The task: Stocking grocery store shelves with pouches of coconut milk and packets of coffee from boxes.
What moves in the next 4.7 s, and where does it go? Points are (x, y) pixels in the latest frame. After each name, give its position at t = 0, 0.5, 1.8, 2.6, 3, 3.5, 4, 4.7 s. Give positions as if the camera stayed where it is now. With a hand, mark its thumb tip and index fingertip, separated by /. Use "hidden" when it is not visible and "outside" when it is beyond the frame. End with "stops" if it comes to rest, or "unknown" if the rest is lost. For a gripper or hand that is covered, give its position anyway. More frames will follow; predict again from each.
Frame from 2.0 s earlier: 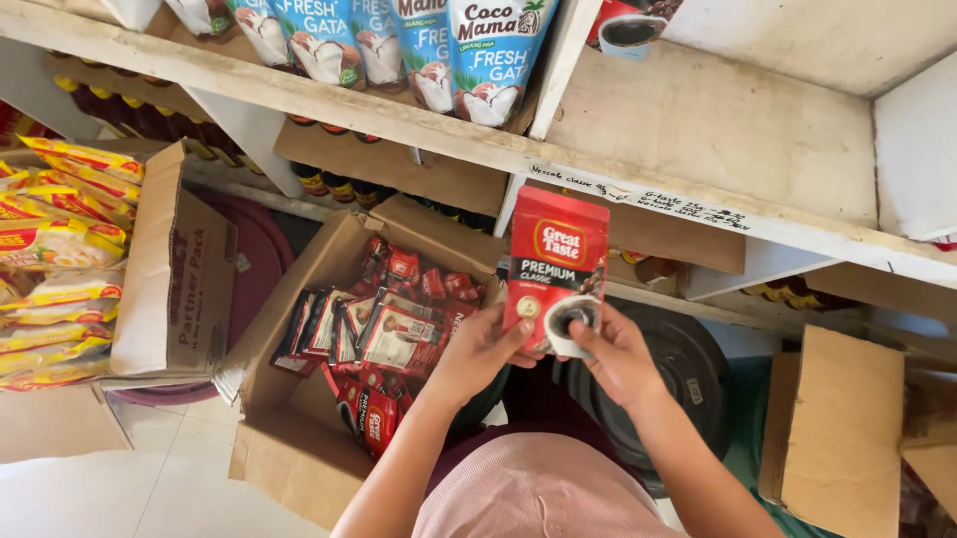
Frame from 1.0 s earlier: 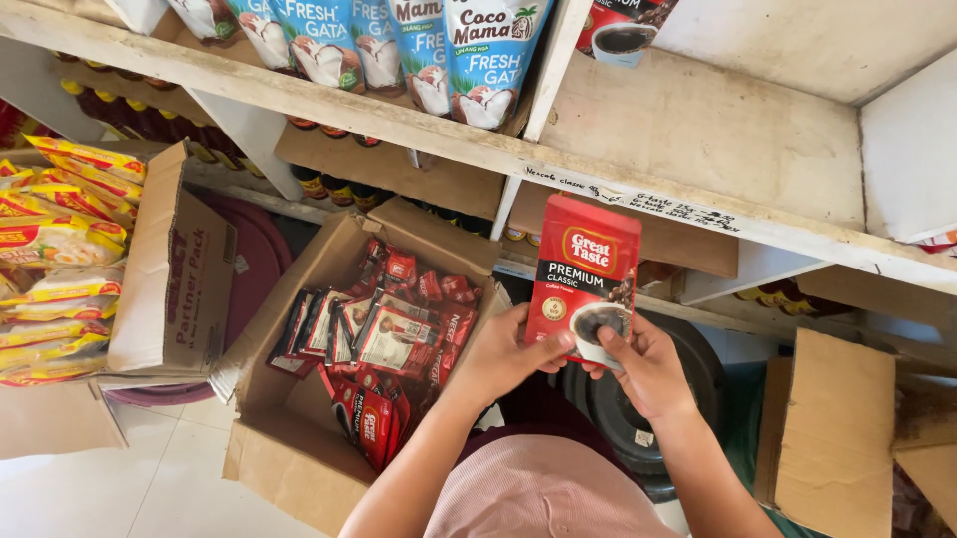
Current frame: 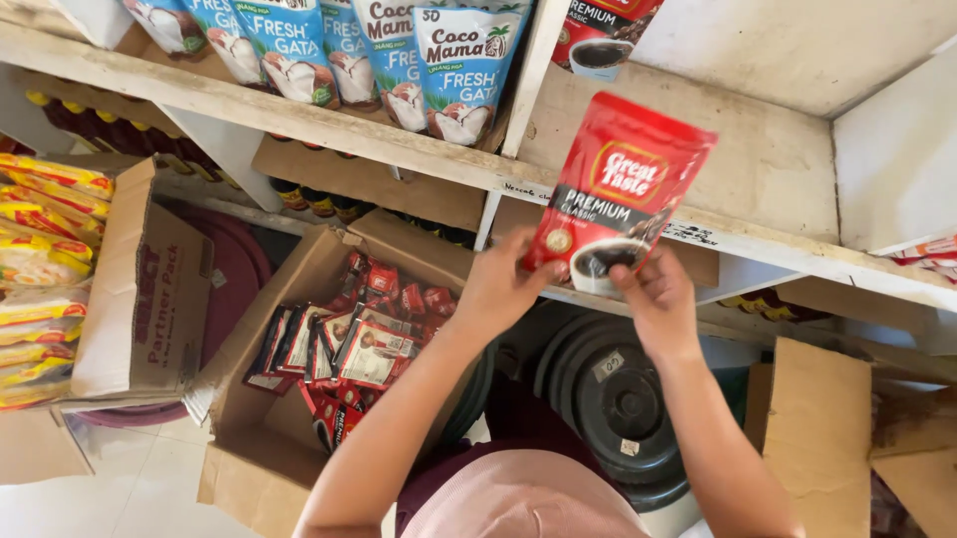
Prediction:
red Great Taste Premium coffee pouch: (618, 194) (674, 68) (643, 12) (608, 29) (597, 33) (598, 27) stops
left hand: (562, 265)/(543, 232) (612, 162)/(599, 93) (602, 119)/(560, 84) (560, 106)/(547, 87) (564, 109)/(540, 60) (567, 108)/(546, 57) (564, 112)/(546, 58) (559, 116)/(545, 59)
right hand: (615, 268)/(622, 247) (656, 133)/(668, 109) (603, 76)/(616, 72) (611, 90)/(615, 83) (614, 92)/(619, 87) (614, 88)/(618, 84) stops

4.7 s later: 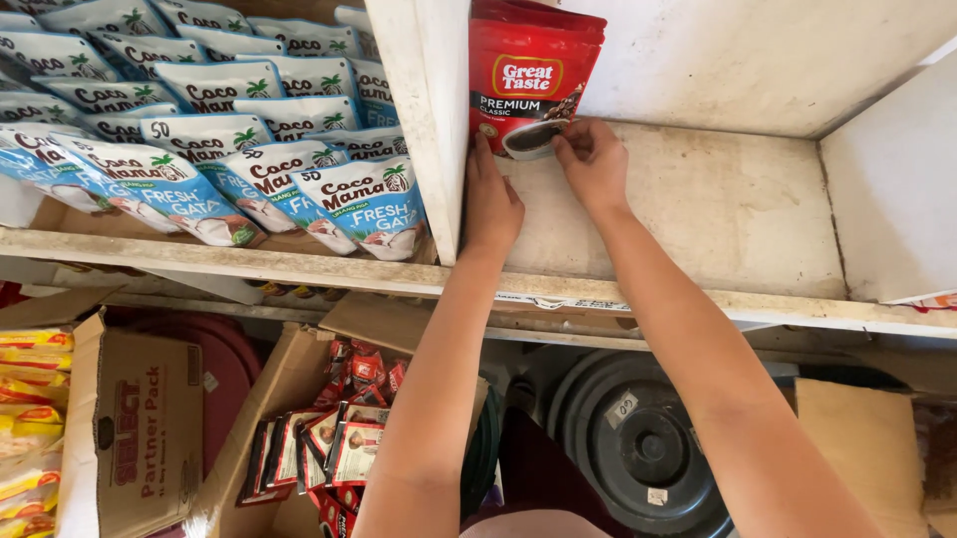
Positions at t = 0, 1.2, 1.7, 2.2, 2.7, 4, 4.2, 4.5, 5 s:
red Great Taste Premium coffee pouch: (528, 87) (537, 142) stops
red Great Taste Premium coffee pouch: outside outside outside (364, 519) (298, 514) (434, 529) (442, 521) outside (438, 534)
left hand: (505, 185)/(476, 133) (474, 309)/(459, 264) (312, 500)/(309, 495) (340, 518)/(340, 481) (290, 532)/(280, 506) (389, 523)/(398, 510) outside/(448, 527) outside/(444, 528) outside/(440, 529)
right hand: (558, 140)/(568, 135) (601, 121)/(603, 97) (624, 224)/(622, 229) (541, 417)/(531, 415) (515, 463)/(507, 459) outside/(461, 528) outside/(472, 522) outside/(475, 505) outside/(474, 496)

